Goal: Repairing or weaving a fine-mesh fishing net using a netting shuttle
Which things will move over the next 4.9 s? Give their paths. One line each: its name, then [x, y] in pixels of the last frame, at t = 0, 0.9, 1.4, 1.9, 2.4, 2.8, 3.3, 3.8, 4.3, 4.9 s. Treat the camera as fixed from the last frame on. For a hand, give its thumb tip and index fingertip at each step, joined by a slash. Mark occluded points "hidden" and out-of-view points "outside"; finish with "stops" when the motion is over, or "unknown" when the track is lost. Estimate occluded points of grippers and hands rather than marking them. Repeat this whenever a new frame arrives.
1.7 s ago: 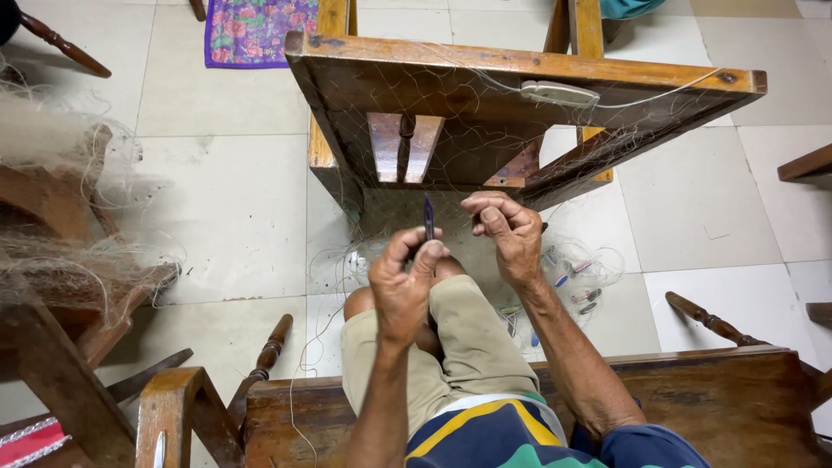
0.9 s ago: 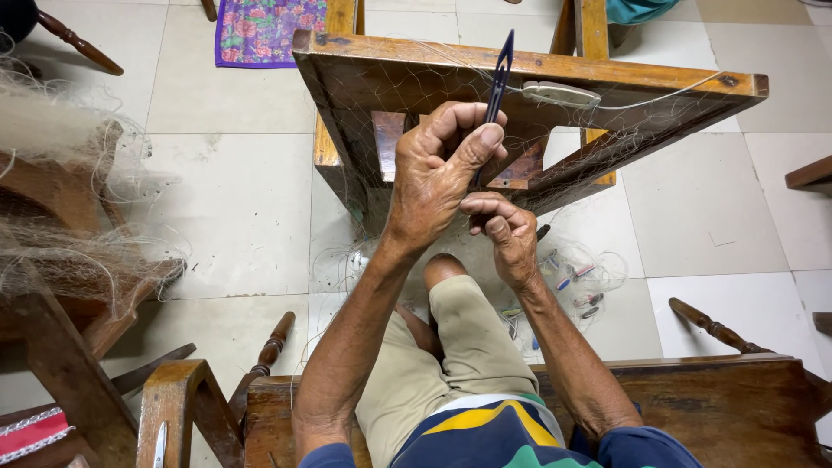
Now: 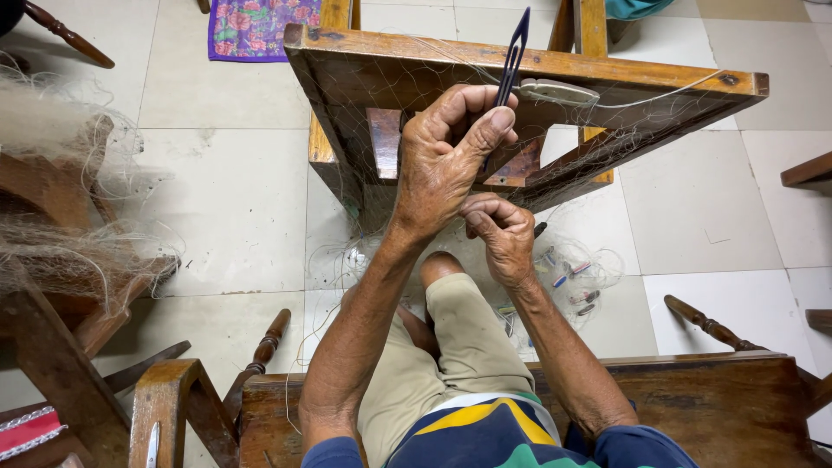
dark blue netting shuttle: [504, 91] [320, 229] [367, 322] [311, 248] [441, 186] [451, 197] [454, 206] [453, 211] [456, 219] [451, 201]
fine-mesh fishing net: [501, 178] [475, 175] [477, 176] [479, 178] [485, 184] stops
left hand: [507, 114]/[511, 105] [327, 226]/[326, 217] [375, 325]/[376, 314] [304, 246]/[315, 233] [433, 182]/[440, 185] [442, 180]/[446, 187] [441, 189]/[441, 197] [436, 205]/[443, 205] [457, 214]/[460, 213] [441, 194]/[450, 191]
right hand: [472, 211]/[466, 212] [468, 211]/[472, 227] [478, 205]/[481, 221] [473, 214]/[474, 223] [472, 221]/[473, 228] [473, 225]/[473, 229] [474, 227]/[474, 232] [477, 228]/[477, 233] stops

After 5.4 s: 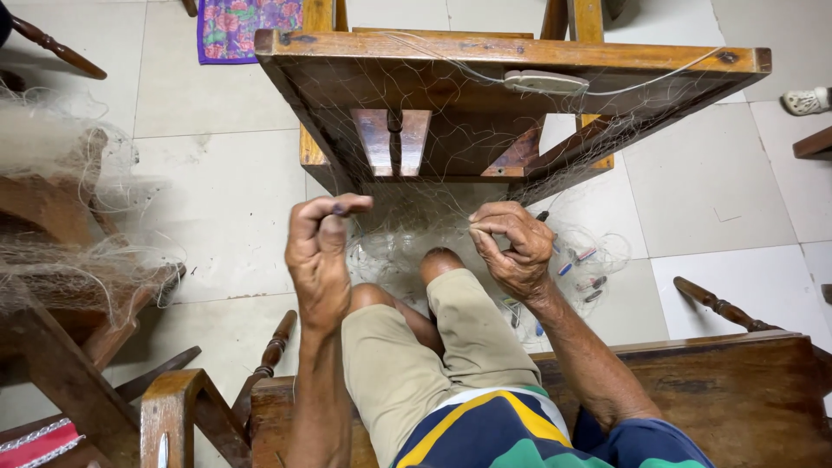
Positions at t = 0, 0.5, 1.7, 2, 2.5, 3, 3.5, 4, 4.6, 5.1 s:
dark blue netting shuttle: [337, 211] [308, 253] [449, 180] [376, 124] [286, 130] [185, 117] [114, 118] [99, 134] [389, 146] [463, 183]
left hand: [334, 216]/[348, 207] [298, 252]/[309, 244] [432, 174]/[440, 181] [377, 137]/[383, 126] [269, 129]/[263, 112] [167, 115]/[167, 108] [85, 116]/[91, 110] [72, 127]/[68, 115] [373, 152]/[382, 144] [448, 163]/[452, 170]

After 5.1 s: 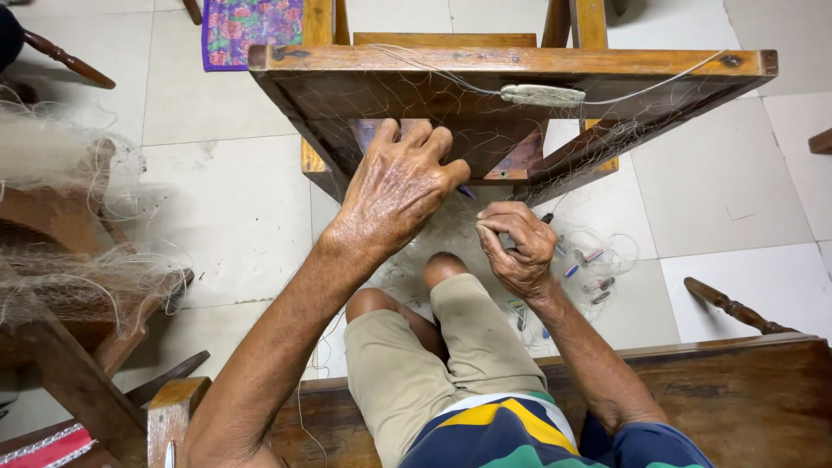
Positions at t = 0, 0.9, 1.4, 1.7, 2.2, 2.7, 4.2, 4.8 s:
dark blue netting shuttle: [462, 190] [459, 207] [464, 213] [470, 211] [482, 197] [507, 197] [426, 261] [438, 247]
fine-mesh fishing net: [486, 182] [490, 181] [491, 180] [492, 178] [493, 168] [498, 163] [459, 182] [463, 186]
left hand: [446, 170]/[450, 176] [450, 188]/[452, 198] [456, 202]/[453, 208] [465, 205]/[457, 196] [475, 196]/[475, 190] [515, 194]/[514, 189] [428, 258]/[431, 251] [436, 249]/[435, 249]
right hand: [480, 221]/[479, 225] [480, 225]/[480, 229] [482, 226]/[483, 232] [486, 226]/[487, 231] [480, 208]/[484, 213] [489, 219]/[497, 225] [465, 218]/[468, 222] [465, 223]/[468, 230]

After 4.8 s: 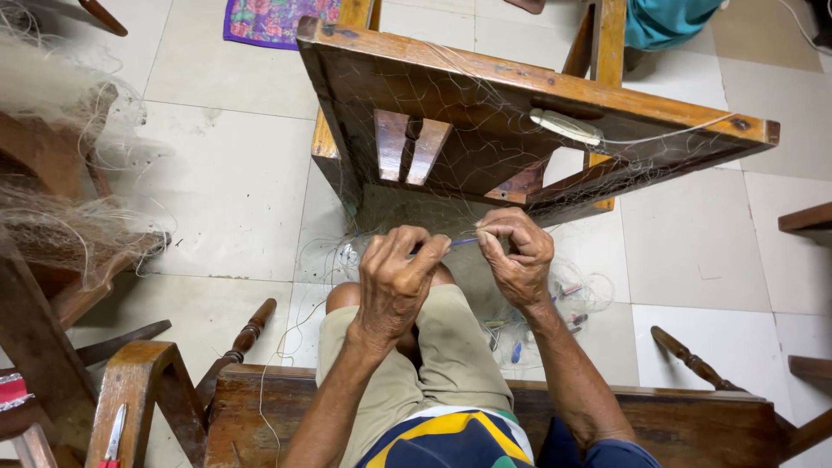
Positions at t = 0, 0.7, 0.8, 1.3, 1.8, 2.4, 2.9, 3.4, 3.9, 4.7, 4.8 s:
dark blue netting shuttle: [451, 244] [492, 261] [499, 268] [501, 334] [509, 446] [416, 413] [415, 376] [421, 411] [434, 430] [447, 448] [447, 449]
left hand: [448, 246]/[447, 246] [491, 267]/[491, 253] [501, 280]/[505, 251] [514, 326]/[523, 328] [505, 434]/[526, 424] [427, 419]/[437, 402] [421, 379]/[437, 374] [428, 411]/[442, 402] [443, 431]/[454, 415] [452, 451]/[460, 433] [452, 454]/[461, 435]

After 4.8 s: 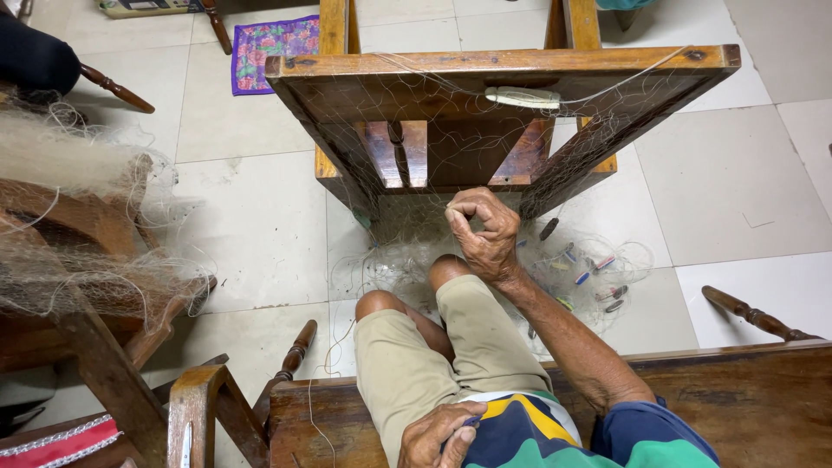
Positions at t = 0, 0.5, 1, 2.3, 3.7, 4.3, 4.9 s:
dark blue netting shuttle: [465, 425] [471, 431] [453, 391] [463, 349] [487, 188] [485, 200] [506, 198]
fine-mesh fishing net: [459, 173] [458, 174] [460, 172] [471, 168] [504, 162] [505, 157] [505, 153]
left hand: [469, 428]/[479, 411] [472, 428]/[480, 422] [462, 391]/[469, 385] [469, 349]/[474, 341] [473, 173]/[476, 179] [476, 189]/[478, 181] [501, 199]/[502, 192]
right hand: [450, 207]/[452, 217] [451, 206]/[452, 218] [456, 202]/[461, 215] [478, 194]/[477, 202] [495, 193]/[494, 201] [495, 190]/[495, 201] [478, 191]/[481, 202]

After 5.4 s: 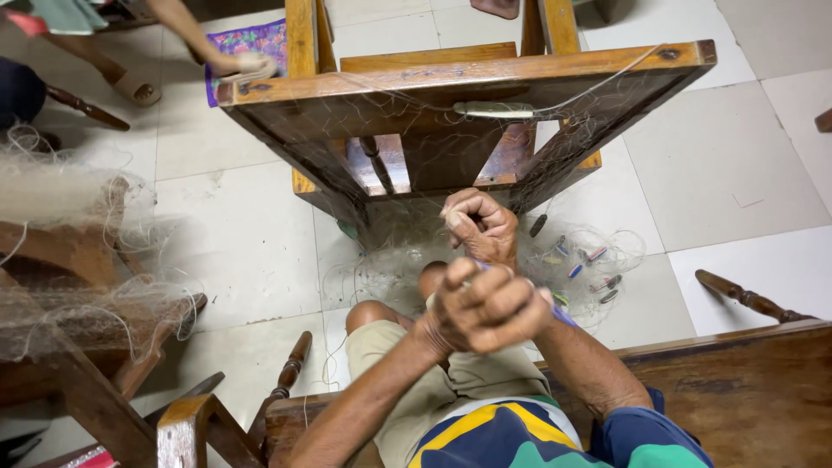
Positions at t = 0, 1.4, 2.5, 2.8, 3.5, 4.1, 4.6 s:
dark blue netting shuttle: [526, 294] [468, 377] [422, 294] [444, 316] [447, 329] [452, 331] [408, 325]
fine-mesh fishing net: [462, 172] [444, 186] stops
left hand: [546, 300]/[540, 300] [486, 368]/[490, 361] [439, 276]/[436, 268] [460, 302]/[460, 297] [458, 318]/[463, 309] [460, 323]/[464, 311] [421, 317]/[423, 300]

